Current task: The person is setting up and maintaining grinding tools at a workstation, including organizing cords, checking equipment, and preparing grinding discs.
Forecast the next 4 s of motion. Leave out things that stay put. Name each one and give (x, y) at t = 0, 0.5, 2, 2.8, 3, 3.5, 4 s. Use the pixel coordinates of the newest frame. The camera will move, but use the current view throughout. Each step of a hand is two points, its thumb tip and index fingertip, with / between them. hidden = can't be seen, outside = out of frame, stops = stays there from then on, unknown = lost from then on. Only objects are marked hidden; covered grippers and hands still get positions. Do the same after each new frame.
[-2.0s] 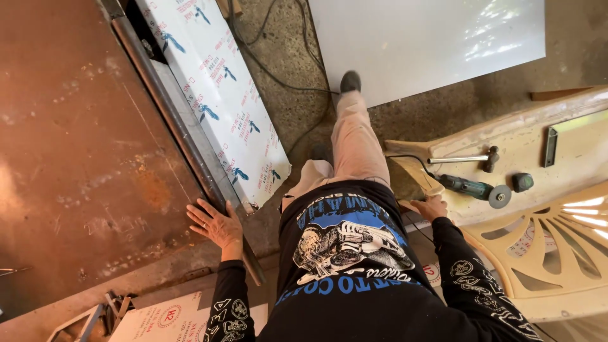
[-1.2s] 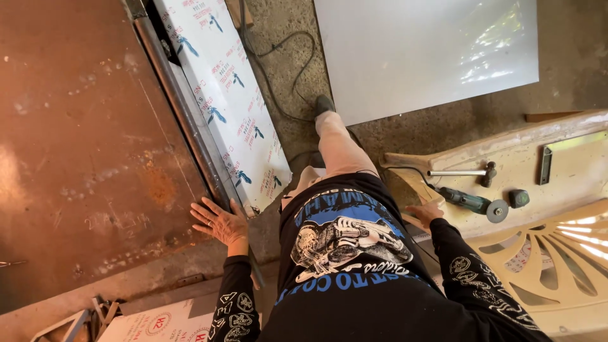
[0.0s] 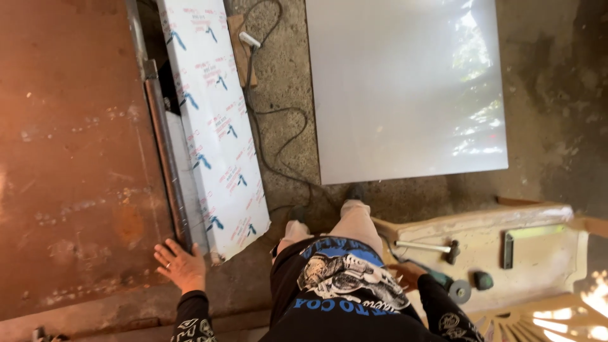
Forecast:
left hand: (196, 243)/(165, 238) (308, 225)/(302, 229) (200, 294)/(197, 305) (185, 306)/(198, 312) (185, 306)/(199, 311) (193, 302)/(200, 302) (193, 305)/(205, 308)
right hand: (389, 265)/(392, 275) (434, 223)/(434, 229) (364, 230)/(365, 234) (380, 236)/(372, 228) (378, 230)/(375, 226) (347, 221)/(348, 225) (212, 272)/(220, 263)

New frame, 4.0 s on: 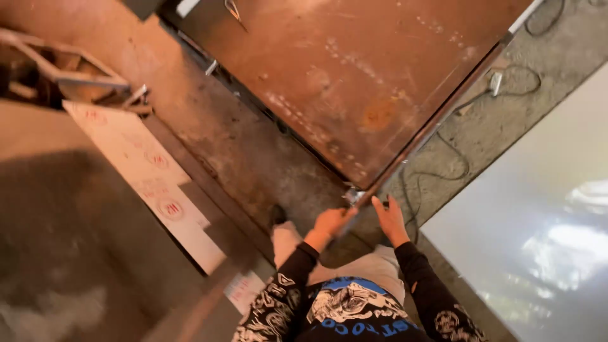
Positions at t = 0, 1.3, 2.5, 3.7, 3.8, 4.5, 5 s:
thin metal scriber with loop handle: (234, 12) (234, 12) (234, 12) (237, 3) (237, 2) (308, 47) hidden
left hand: (349, 209)/(338, 218) (232, 15)/outside outside outside outside outside outside
right hand: (373, 203)/(377, 203) (353, 96)/(368, 98) outside outside outside outside/(302, 12) (303, 107)/(307, 117)

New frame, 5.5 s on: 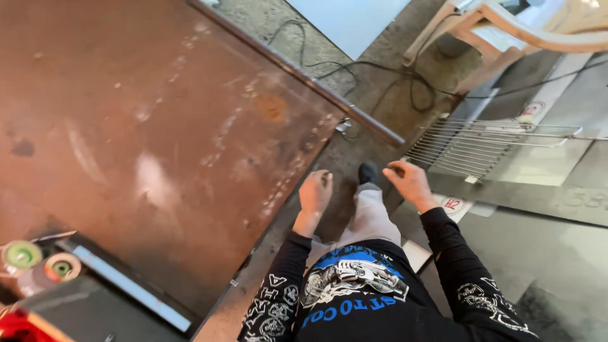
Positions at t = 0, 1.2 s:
left hand: (327, 172)/(323, 170) (395, 125)/(386, 119)
right hand: (385, 176)/(389, 169) outside

